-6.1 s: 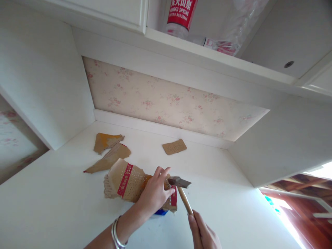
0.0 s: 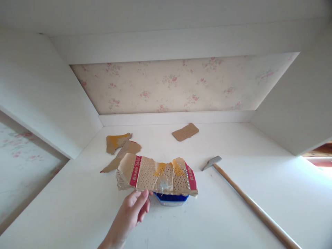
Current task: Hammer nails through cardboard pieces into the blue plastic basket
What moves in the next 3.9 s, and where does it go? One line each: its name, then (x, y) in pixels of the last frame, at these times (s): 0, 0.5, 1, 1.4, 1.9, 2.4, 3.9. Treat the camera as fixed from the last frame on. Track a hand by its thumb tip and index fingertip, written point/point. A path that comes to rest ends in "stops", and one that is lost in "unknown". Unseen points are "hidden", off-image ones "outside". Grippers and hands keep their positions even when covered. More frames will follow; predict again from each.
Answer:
perforated cardboard with red stripes: (156, 175) (151, 169) (141, 135) (154, 140) (158, 143) (154, 149) (150, 141)
blue plastic basket: (172, 199) (172, 199) (172, 199) (169, 189) (175, 182) stops
left hand: (148, 189)/(151, 200) (144, 181)/(146, 193) (141, 147)/(141, 155) (154, 147)/(154, 155) (157, 150)/(156, 160) (163, 155)/(161, 167) (168, 144)/(167, 146)

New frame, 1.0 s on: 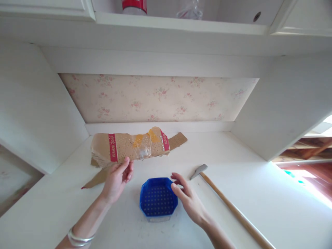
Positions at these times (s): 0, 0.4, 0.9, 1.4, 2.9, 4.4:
perforated cardboard with red stripes: (131, 146) (143, 150) (148, 153) (144, 159) (140, 151) (172, 147)
blue plastic basket: (159, 199) (157, 202) (164, 193) stops
left hand: (130, 158)/(130, 166) (143, 158)/(144, 166) (146, 161)/(146, 171) (153, 166)/(150, 179) (157, 154)/(157, 156) (166, 164)/(166, 162)
right hand: (174, 183)/(171, 175) (174, 177)/(167, 181) (173, 165)/(174, 157) (174, 169)/(172, 162) (173, 163)/(170, 170) (175, 169)/(171, 171)

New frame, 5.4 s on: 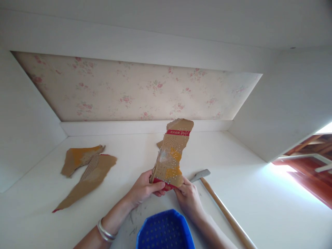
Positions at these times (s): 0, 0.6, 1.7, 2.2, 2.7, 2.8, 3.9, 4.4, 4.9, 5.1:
perforated cardboard with red stripes: (172, 154) (171, 156) (173, 160) (174, 157) (174, 158) (174, 157) (169, 151) (162, 147) (142, 142) (146, 143)
metal nail: hidden hidden hidden hidden hidden hidden hidden (164, 173) (163, 166) (164, 166)
left hand: (167, 183)/(163, 178) (167, 183)/(164, 177) (167, 185)/(165, 177) (168, 186)/(165, 177) (169, 186)/(166, 178) (169, 186)/(166, 178) (165, 180)/(164, 178) (159, 173)/(158, 174) (149, 164)/(147, 164) (151, 165)/(149, 166)
right hand: (174, 184)/(170, 192) (174, 184)/(169, 189) (172, 185)/(168, 189) (175, 186)/(172, 195) (176, 187)/(171, 189) (175, 187)/(171, 190) (171, 182)/(162, 177) (173, 184)/(162, 177) (170, 177)/(162, 173) (167, 177)/(159, 175)

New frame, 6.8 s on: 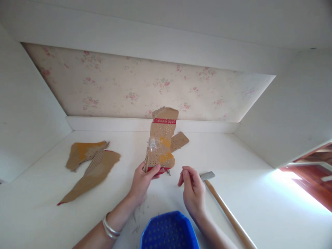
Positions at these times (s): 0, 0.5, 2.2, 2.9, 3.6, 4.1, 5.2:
perforated cardboard with red stripes: (161, 140) (173, 143) (155, 139) (179, 153) (181, 152) (160, 136) (145, 138)
metal nail: hidden (166, 173) (165, 166) hidden hidden hidden hidden
left hand: (161, 165)/(158, 162) (165, 172)/(163, 173) (155, 160)/(151, 160) (168, 178)/(170, 175) (173, 182)/(172, 174) (162, 165)/(160, 162) (152, 160)/(150, 159)
right hand: (184, 172)/(180, 169) (170, 176)/(167, 175) (169, 173)/(164, 171) (170, 178)/(167, 177) (170, 181)/(168, 179) (182, 172)/(177, 169) (182, 175)/(173, 168)

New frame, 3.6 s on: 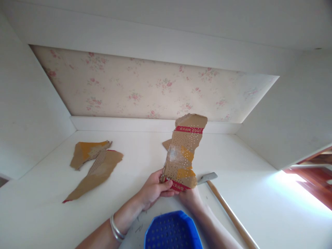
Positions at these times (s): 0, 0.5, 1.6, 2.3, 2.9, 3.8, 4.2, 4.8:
perforated cardboard with red stripes: (183, 152) (163, 136) (147, 138) (151, 138) (153, 138) (166, 139) (176, 147) (174, 147)
left hand: (176, 182)/(174, 174) (165, 165)/(163, 162) (154, 160)/(153, 159) (158, 162)/(155, 159) (158, 162)/(156, 160) (167, 168)/(165, 163) (173, 175)/(175, 170) (170, 173)/(171, 170)
right hand: (172, 181)/(170, 179) (184, 172)/(179, 169) (184, 175)/(176, 168) (181, 178)/(169, 171) (170, 174)/(166, 169) (180, 168)/(180, 158) (184, 167)/(183, 162) (180, 169)/(179, 164)

